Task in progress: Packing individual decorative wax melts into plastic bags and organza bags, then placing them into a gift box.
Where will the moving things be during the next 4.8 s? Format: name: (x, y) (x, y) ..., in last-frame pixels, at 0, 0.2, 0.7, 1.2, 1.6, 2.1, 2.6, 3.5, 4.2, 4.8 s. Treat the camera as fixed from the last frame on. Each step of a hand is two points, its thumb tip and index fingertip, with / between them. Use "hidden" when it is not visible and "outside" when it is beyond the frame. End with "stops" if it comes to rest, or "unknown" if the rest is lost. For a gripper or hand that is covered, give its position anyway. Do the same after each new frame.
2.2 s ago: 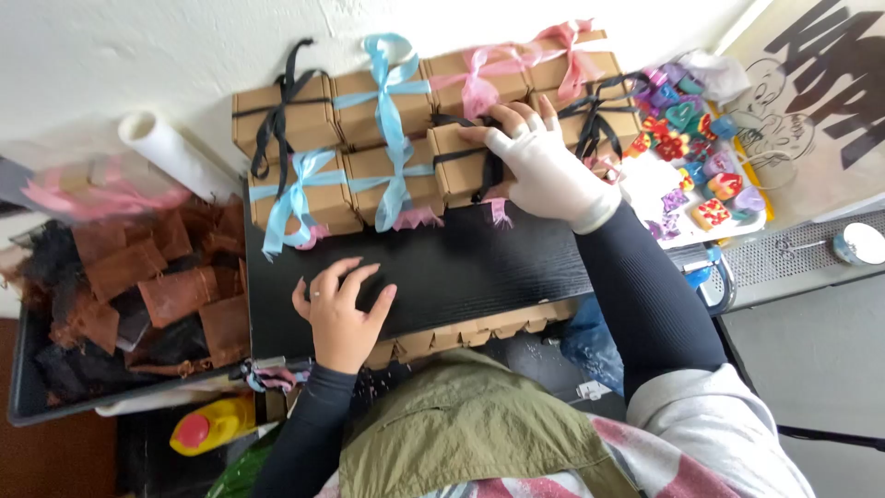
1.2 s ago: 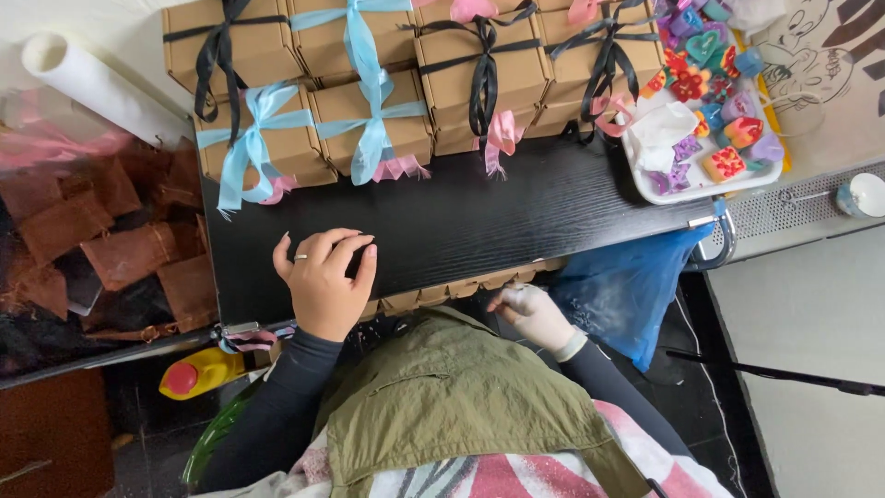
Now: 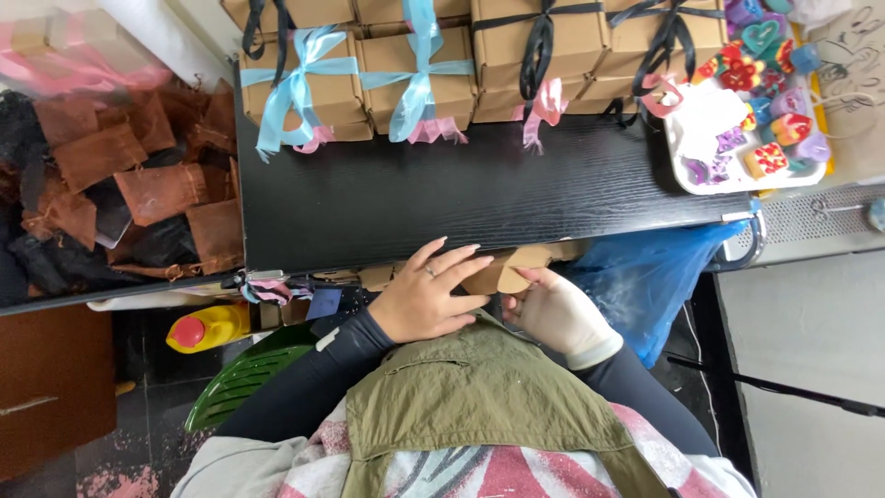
open cardboard box: (509, 270) (534, 270) (465, 207) (460, 174) stops
blue plastic bag: (647, 284) (647, 284) (647, 284) (647, 284) (652, 282) (652, 276) (658, 273) (645, 278) (632, 284) (616, 282)
clump of black and white shredded paper: hidden hidden hidden hidden (588, 311) (571, 289) (559, 282) (644, 263) (659, 273) (673, 274)
left hand: (471, 322)/(482, 305) (494, 306)/(516, 297) (427, 219)/(438, 194) (406, 194)/(407, 192) (541, 327)/(555, 323) (550, 303)/(556, 298) (552, 289)/(562, 254) (556, 294)/(537, 282) (551, 290)/(548, 250) (548, 301)/(559, 288)
right hand: (526, 268)/(509, 268) (558, 268)/(541, 271) (675, 287)/(625, 314) (634, 272)/(639, 275) (607, 262)/(593, 259) (554, 303)/(553, 278) (559, 290)/(558, 271) (637, 263)/(624, 257) (654, 266)/(645, 252) (663, 263)/(649, 272)

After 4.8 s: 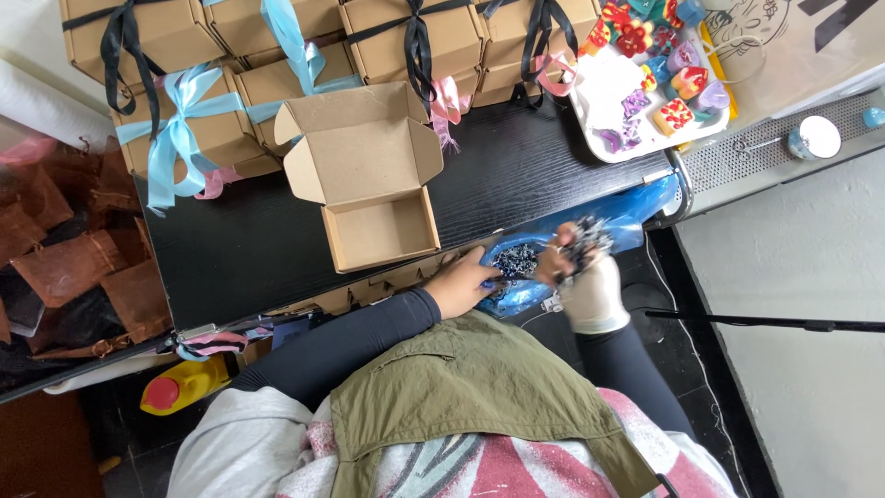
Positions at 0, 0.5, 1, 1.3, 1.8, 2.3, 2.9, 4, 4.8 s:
blue plastic bag: (546, 259) (556, 258) (569, 240) stops
clump of black and white shredded paper: (584, 242) (716, 215) (497, 266) (439, 281) hidden hidden (333, 233) (350, 228) (362, 224)
left hand: (493, 290)/(501, 275) (494, 293)/(496, 256) (466, 244)/(506, 291) (423, 239)/(451, 239) (419, 289)/(428, 263) (346, 228)/(392, 180) (336, 237)/(315, 184) (369, 252)/(338, 235) (369, 272)/(352, 256)
right hand: (580, 231)/(568, 243) (724, 210)/(691, 210) (528, 272)/(505, 221) (453, 267)/(439, 244) (389, 301)/(352, 251) (408, 287)/(369, 250) (427, 232)/(427, 190) (384, 276)/(376, 234) (403, 273)/(411, 227)

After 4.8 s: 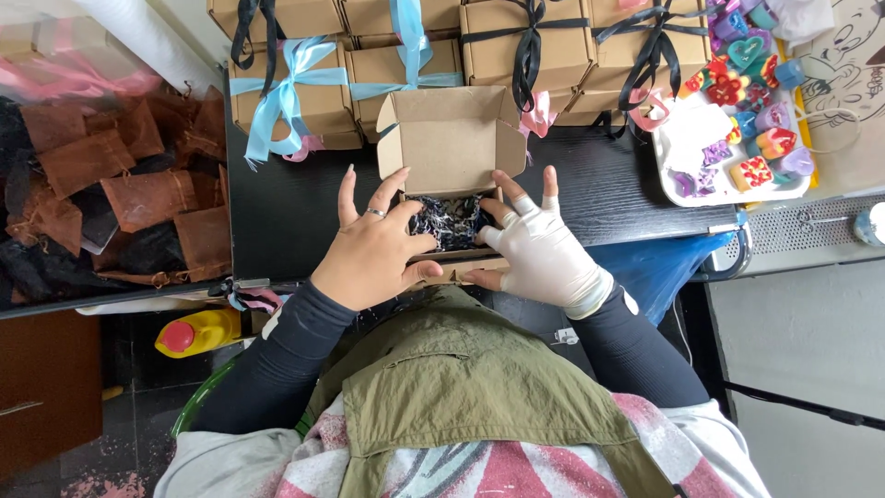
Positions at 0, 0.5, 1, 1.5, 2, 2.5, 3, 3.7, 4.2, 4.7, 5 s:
clump of black and white shredded paper: (448, 223) (440, 224) (449, 227) (448, 229) (485, 231) stops
white tissue: (690, 130) (690, 130) (690, 130) (690, 130) (690, 130) (703, 135) (813, 173) hidden hidden (664, 248) (575, 268)
yellow and red heart wax melt: (732, 130) (732, 130) (732, 130) (732, 130) (732, 130) (732, 130) (732, 130) (721, 127) (715, 122) (596, 258) (517, 321)
left hand: (446, 270)/(427, 251) (442, 278)/(417, 253) (448, 274)/(424, 240) (434, 269)/(419, 253) (436, 264)/(439, 255) (442, 256)/(431, 221) (442, 258)/(431, 224) (441, 263)/(432, 227) (441, 265)/(430, 227) (460, 269)/(477, 250) (491, 305)/(529, 300)
right hand: (471, 278)/(488, 236) (457, 297)/(455, 242) (464, 275)/(474, 237) (463, 277)/(483, 219) (692, 182)/(708, 176) (682, 164)/(703, 165) (827, 146)/(841, 146) (693, 141)/(735, 151) (689, 131)/(725, 135) (606, 288)/(615, 239) (530, 343)/(505, 297)

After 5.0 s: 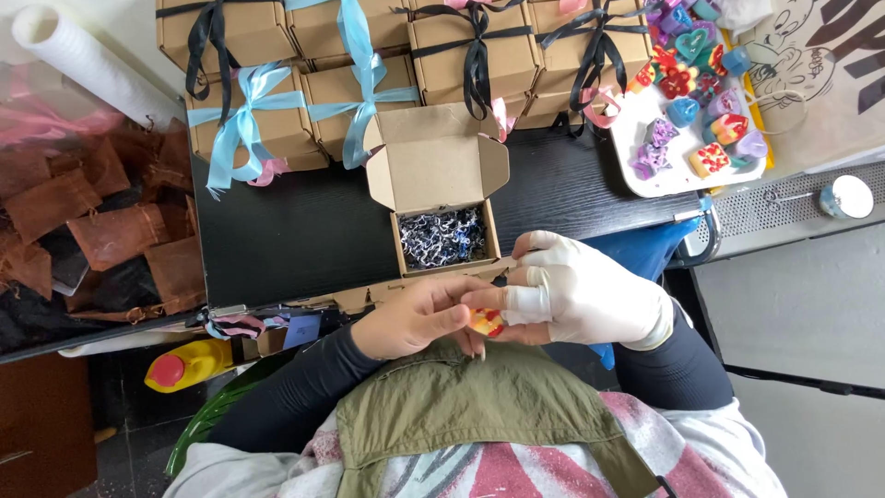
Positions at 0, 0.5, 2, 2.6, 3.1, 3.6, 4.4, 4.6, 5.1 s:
white tissue: (532, 263) (469, 247) (462, 286) (495, 305) hidden hidden (477, 301) (494, 253) (460, 262)
yellow and red heart wax melt: (485, 321) (461, 290) (480, 317) (463, 302) (347, 245) (345, 238) stops
red and pink heart wax melt: (729, 129) (729, 129) (729, 129) (729, 129) (726, 127) (747, 125) (456, 269) (447, 268) (451, 289)
left hand: (461, 307)/(502, 298) (450, 307)/(456, 260) (483, 327)/(497, 302) (475, 333)/(475, 272) (364, 254)/(342, 225) (356, 252)/(338, 225) (463, 291)/(471, 257) (450, 285)/(453, 246) (430, 284)/(427, 236)
right hand: (502, 341)/(471, 298) (479, 274)/(491, 260) (515, 314)/(459, 277) (494, 288)/(476, 281) (729, 128)/(755, 90) (737, 126)/(780, 92) (465, 257)/(454, 220) (516, 220)/(489, 197) (464, 306)/(453, 256)

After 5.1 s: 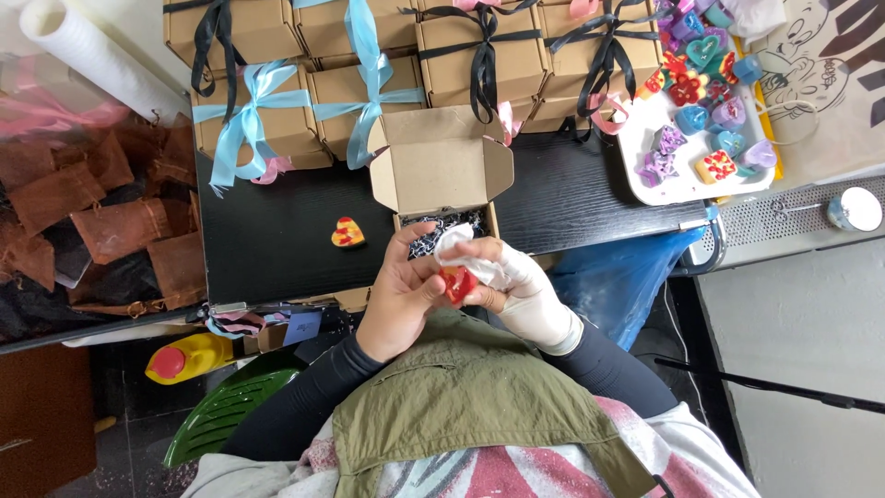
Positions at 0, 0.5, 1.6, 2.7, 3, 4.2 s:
white tissue: (467, 255) (475, 260) (477, 322) (676, 183) hidden hidden
red and pink heart wax melt: (456, 282) (451, 285) (486, 312) (288, 239) (299, 234) (306, 241)
left hand: (436, 278)/(432, 231) (450, 310)/(448, 252) (473, 353)/(494, 292) (317, 249)/(290, 229) (325, 246)/(299, 226) (331, 245)/(304, 222)
right hand: (468, 300)/(459, 250) (491, 274)/(476, 265) (508, 315)/(461, 262) (656, 176)/(662, 168) (650, 90)/(657, 63) (637, 89)/(658, 95)

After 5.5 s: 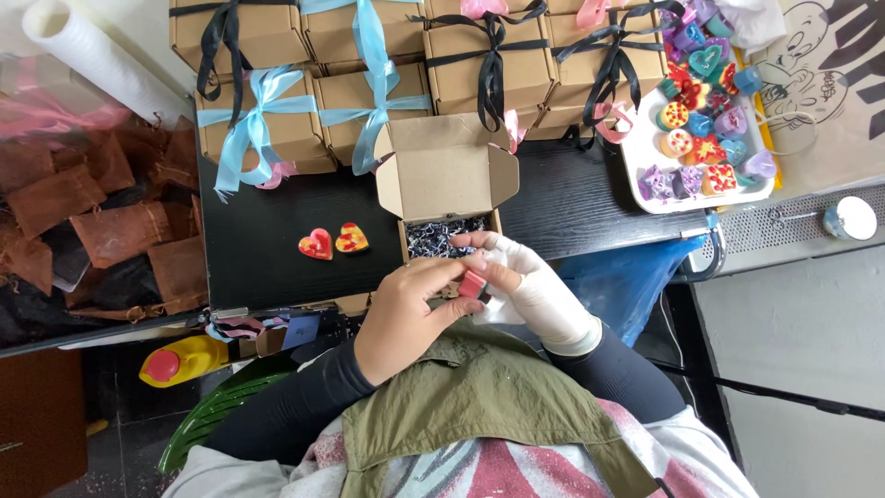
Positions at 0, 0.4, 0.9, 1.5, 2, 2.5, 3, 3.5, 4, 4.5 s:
white tissue: (495, 302) (520, 236) (491, 274) (498, 291) (480, 297) (501, 293) (468, 290) (557, 257) hidden hidden
teal and red moon wax melt: (472, 285) (448, 283) (459, 279) (468, 311) (461, 316) (454, 297) (438, 272) (361, 280) (306, 280) (318, 256)
left hand: (478, 307)/(476, 270) (446, 289)/(449, 271) (449, 278)/(443, 259) (471, 327)/(450, 283) (466, 316)/(458, 287) (463, 312)/(446, 263) (452, 286)/(442, 262) (383, 288)/(363, 266) (320, 283)/(260, 258) (334, 268)/(262, 233)
right hand: (475, 259)/(453, 240) (527, 239)/(531, 188) (466, 303)/(491, 245) (490, 288)/(479, 272) (488, 303)/(459, 262) (476, 312)/(481, 278) (462, 299)/(473, 277) (544, 257)/(530, 240) (660, 114)/(713, 122) (664, 122)/(711, 122)

